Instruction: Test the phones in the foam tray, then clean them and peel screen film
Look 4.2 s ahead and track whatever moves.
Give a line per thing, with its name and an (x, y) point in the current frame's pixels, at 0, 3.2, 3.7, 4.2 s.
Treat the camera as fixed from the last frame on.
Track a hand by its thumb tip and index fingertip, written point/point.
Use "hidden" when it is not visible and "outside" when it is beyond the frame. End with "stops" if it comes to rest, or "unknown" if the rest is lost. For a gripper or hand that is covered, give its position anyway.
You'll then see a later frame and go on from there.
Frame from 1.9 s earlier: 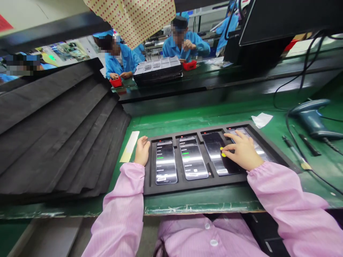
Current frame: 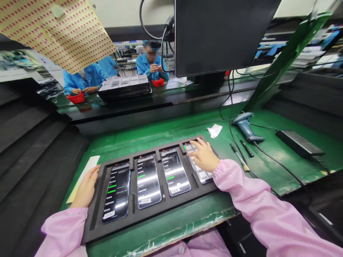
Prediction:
right hand: (196, 157)/(187, 156) (206, 148)/(198, 147) (202, 144)/(195, 143) (195, 147)/(188, 146)

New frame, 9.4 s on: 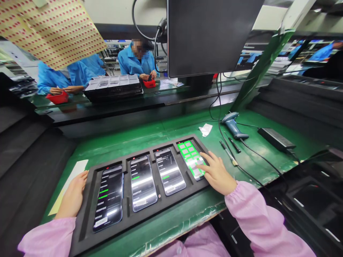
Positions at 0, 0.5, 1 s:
right hand: (208, 172)/(195, 168) (218, 165)/(208, 161) (212, 164)/(209, 148)

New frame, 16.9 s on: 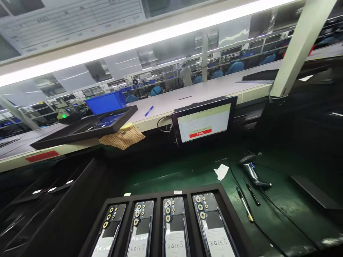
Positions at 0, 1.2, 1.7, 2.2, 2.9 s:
black foam tray with four face-down phones: hidden hidden (156, 167) (156, 168) (191, 255)

